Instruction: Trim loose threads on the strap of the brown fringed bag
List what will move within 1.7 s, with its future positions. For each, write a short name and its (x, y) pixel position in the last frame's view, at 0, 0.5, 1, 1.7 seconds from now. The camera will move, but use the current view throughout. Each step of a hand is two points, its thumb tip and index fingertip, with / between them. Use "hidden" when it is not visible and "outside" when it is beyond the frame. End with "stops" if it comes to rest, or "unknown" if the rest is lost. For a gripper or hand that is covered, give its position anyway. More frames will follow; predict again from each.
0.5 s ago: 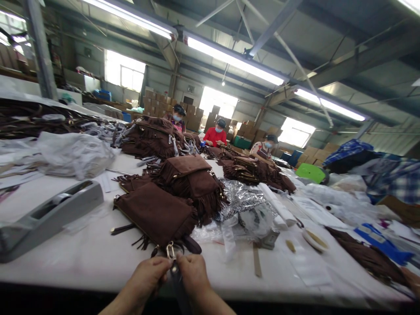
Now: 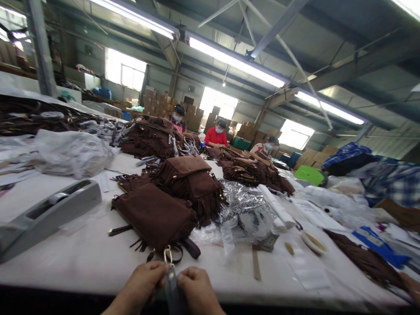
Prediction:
small clear plastic sleeve: (173, 290) (171, 285) (171, 284) (166, 282)
left hand: (171, 262)/(166, 277) (166, 268)/(160, 285) (159, 261)/(159, 272) (165, 257)/(165, 266)
right hand: (177, 278)/(178, 285) (175, 266)/(172, 272) (173, 268)/(173, 273) (167, 275)/(170, 279)

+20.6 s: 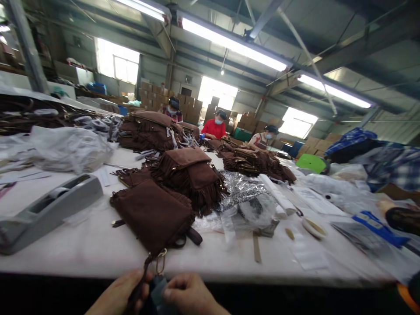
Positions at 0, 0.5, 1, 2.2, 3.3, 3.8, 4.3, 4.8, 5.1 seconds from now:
small clear plastic sleeve: (159, 293) (156, 302) hidden (154, 312) (151, 313) (151, 313) (152, 314) (150, 313) (151, 308)
left hand: (150, 265)/(151, 278) (156, 270)/(156, 280) (153, 278)/(154, 289) (154, 281)/(153, 290) (152, 277)/(144, 298) (153, 278)/(144, 298) (152, 280)/(144, 297) (150, 282)/(144, 298) (143, 276)/(143, 292)
right hand: (166, 295)/(162, 301) (162, 303)/(162, 309) unknown

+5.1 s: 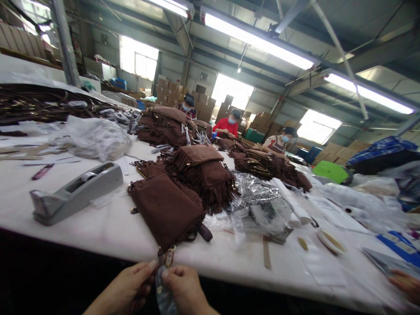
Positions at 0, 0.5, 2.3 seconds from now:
right hand: (158, 271)/(161, 283) (162, 264)/(161, 281) (160, 281)/(160, 281)

